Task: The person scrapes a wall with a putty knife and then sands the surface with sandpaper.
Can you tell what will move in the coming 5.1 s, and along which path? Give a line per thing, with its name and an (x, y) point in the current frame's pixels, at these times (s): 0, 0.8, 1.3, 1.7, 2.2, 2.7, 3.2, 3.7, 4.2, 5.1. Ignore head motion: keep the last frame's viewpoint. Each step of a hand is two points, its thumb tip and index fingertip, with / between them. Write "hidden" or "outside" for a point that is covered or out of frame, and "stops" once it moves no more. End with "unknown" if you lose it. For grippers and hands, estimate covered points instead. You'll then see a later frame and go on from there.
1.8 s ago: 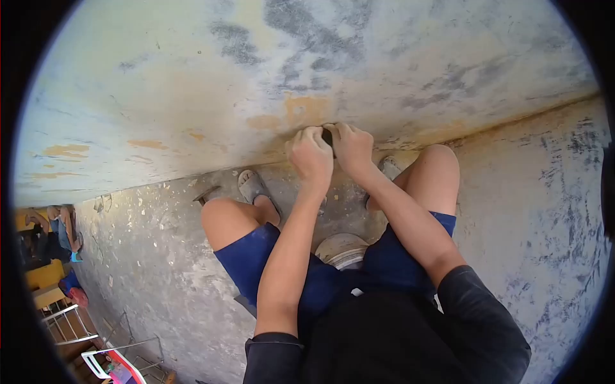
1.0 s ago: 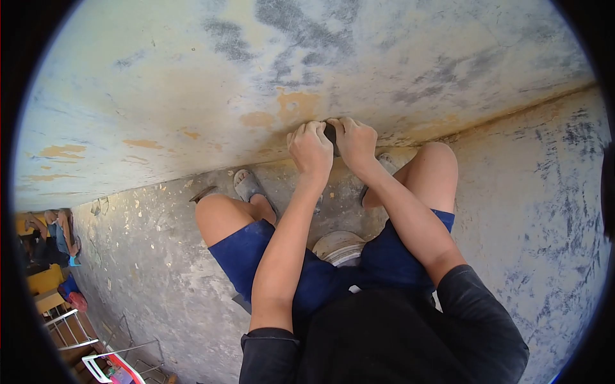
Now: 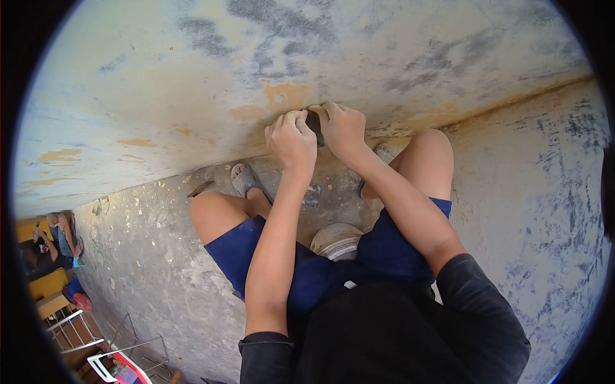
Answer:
worn dark gray sandpaper piece: (313, 124) (332, 120) (317, 119) (325, 116) (313, 118) (313, 118) (318, 110) (326, 106) (316, 105) (309, 104)
left hand: (305, 113)/(305, 115) (323, 111)/(322, 113) (306, 108)/(305, 111) (315, 106)/(314, 110) (301, 107)/(301, 110) (302, 108)/(300, 111) (306, 95)/(304, 99) (313, 94)/(312, 95) (303, 93)/(300, 94) (296, 93)/(293, 96)
right hand: (320, 107)/(322, 109) (336, 105)/(339, 108) (320, 100)/(327, 106) (329, 98)/(335, 106) (317, 98)/(325, 107) (316, 98)/(325, 105) (325, 89)/(333, 99) (331, 85)/(339, 97) (320, 81)/(328, 90) (315, 81)/(324, 91)

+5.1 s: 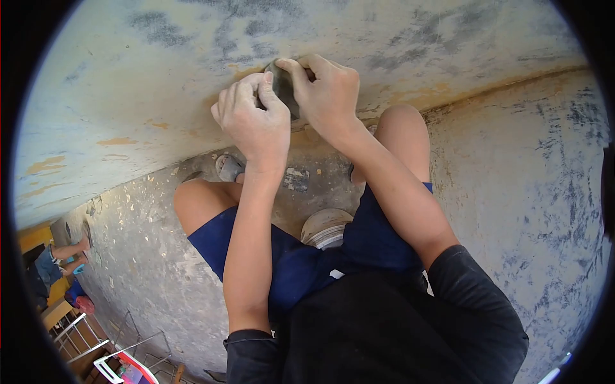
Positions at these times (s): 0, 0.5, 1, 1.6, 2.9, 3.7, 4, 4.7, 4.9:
worn dark gray sandpaper piece: (283, 87) (301, 90) (223, 100) (239, 99) (256, 92) (257, 96) (243, 101) (251, 100) (252, 97)
left hand: (268, 76)/(265, 80) (284, 78)/(283, 79) (228, 93)/(219, 90) (220, 108)/(222, 107) (245, 76)/(234, 84) (240, 77)/(232, 86) (228, 77)/(221, 85) (238, 72)/(229, 80) (234, 74)/(228, 86)
right hand: (288, 62)/(299, 72) (306, 62)/(314, 74) (239, 89)/(250, 93) (262, 105)/(252, 93) (269, 80)/(274, 78) (265, 74)/(269, 74) (253, 80)/(258, 79) (258, 75)/(263, 78) (261, 76)/(267, 78)

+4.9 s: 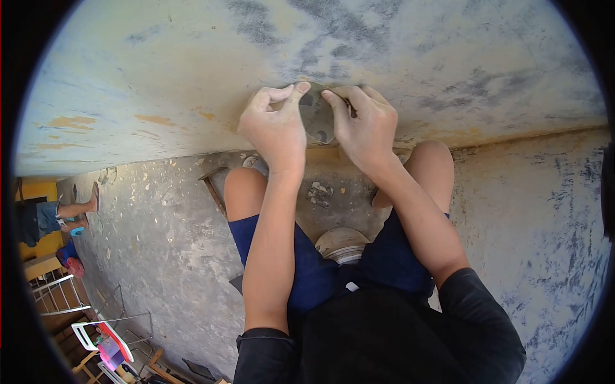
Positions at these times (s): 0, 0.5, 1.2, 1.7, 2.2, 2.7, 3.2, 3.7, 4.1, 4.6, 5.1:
left hand: (302, 86)/(292, 95) (312, 79)/(302, 94) (292, 87)/(284, 99) (298, 84)/(290, 95) (304, 83)/(299, 96) (315, 80)/(303, 90) (309, 81)/(298, 93) (307, 80)/(294, 93) (311, 80)/(300, 92) (314, 81)/(301, 94) (304, 79)/(296, 93)
right hand: (330, 95)/(335, 98) (336, 93)/(342, 93) (319, 96)/(323, 93) (329, 94)/(332, 93) (336, 97)/(340, 95) (342, 97)/(344, 97) (335, 97)/(338, 95) (329, 97)/(333, 95) (338, 96)/(342, 95) (336, 98)/(340, 95) (330, 93)/(334, 92)

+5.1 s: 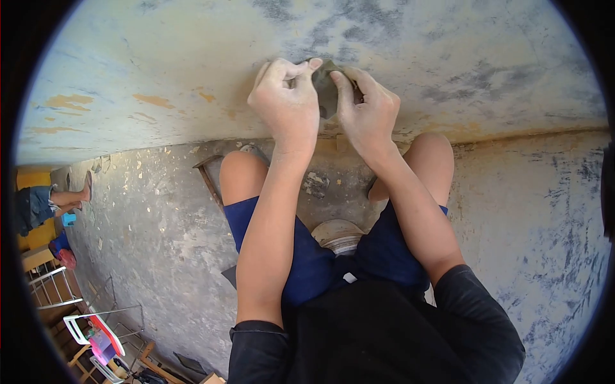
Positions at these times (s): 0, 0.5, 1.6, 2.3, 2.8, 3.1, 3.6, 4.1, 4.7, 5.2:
worn dark gray sandpaper piece: (326, 90) (321, 94) (318, 101) (335, 102) (323, 101) (327, 100) (339, 104) (366, 116) (352, 133) (345, 141)
left hand: (312, 60)/(302, 74) (304, 64)/(301, 74) (298, 72)/(287, 89) (321, 75)/(310, 87) (305, 76)/(299, 87) (306, 78)/(301, 89) (321, 77)/(314, 90) (349, 90)/(341, 96) (342, 125)/(336, 121) (340, 144)/(339, 135)
right hand: (337, 76)/(341, 75) (330, 82)/(337, 80) (326, 88)/(331, 83) (346, 89)/(351, 85) (333, 87)/(339, 82) (337, 84)/(343, 80) (348, 92)/(351, 88) (377, 101)/(383, 98) (378, 143)/(375, 138) (380, 122)/(365, 123)

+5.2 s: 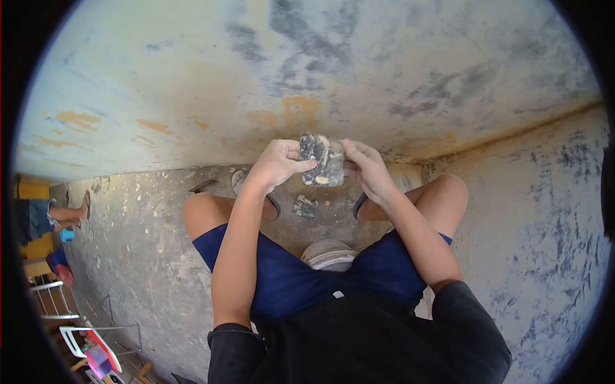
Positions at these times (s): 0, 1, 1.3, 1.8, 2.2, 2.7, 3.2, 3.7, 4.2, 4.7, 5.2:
worn dark gray sandpaper piece: (322, 160) (361, 148) (371, 145) (435, 138) (468, 128) (468, 121) outside hidden hidden hidden outside
left hand: (316, 163)/(316, 155) (335, 100)/(330, 88) outside unknown
right hand: (351, 141)/(340, 143) (361, 135)/(349, 138) (377, 133)/(364, 139) (439, 140)/(431, 129) (459, 129)/(474, 114) (457, 132)/(471, 112) (460, 1)/outside unknown

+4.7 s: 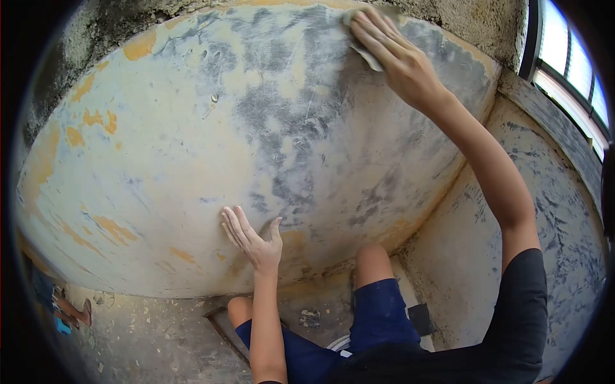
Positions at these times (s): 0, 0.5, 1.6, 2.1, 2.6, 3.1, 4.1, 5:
worn dark gray sandpaper piece: (371, 36) (373, 119) (271, 222) (274, 241) (284, 246) (288, 243) (318, 228) (283, 247)
left hand: (279, 217)/(234, 207) (256, 222)/(199, 228) (229, 228)/(205, 252) (233, 228)/(206, 253) (234, 227)/(204, 253) (233, 227)/(205, 252) (242, 232)/(210, 251) (242, 230)/(226, 250)
right hand: (370, 49)/(351, 24) (370, 131)/(351, 116) (282, 228)/(261, 223) (286, 244)/(268, 239) (291, 252)/(274, 247) (294, 247)/(277, 243) (321, 232)/(305, 225) (290, 252)/(273, 247)

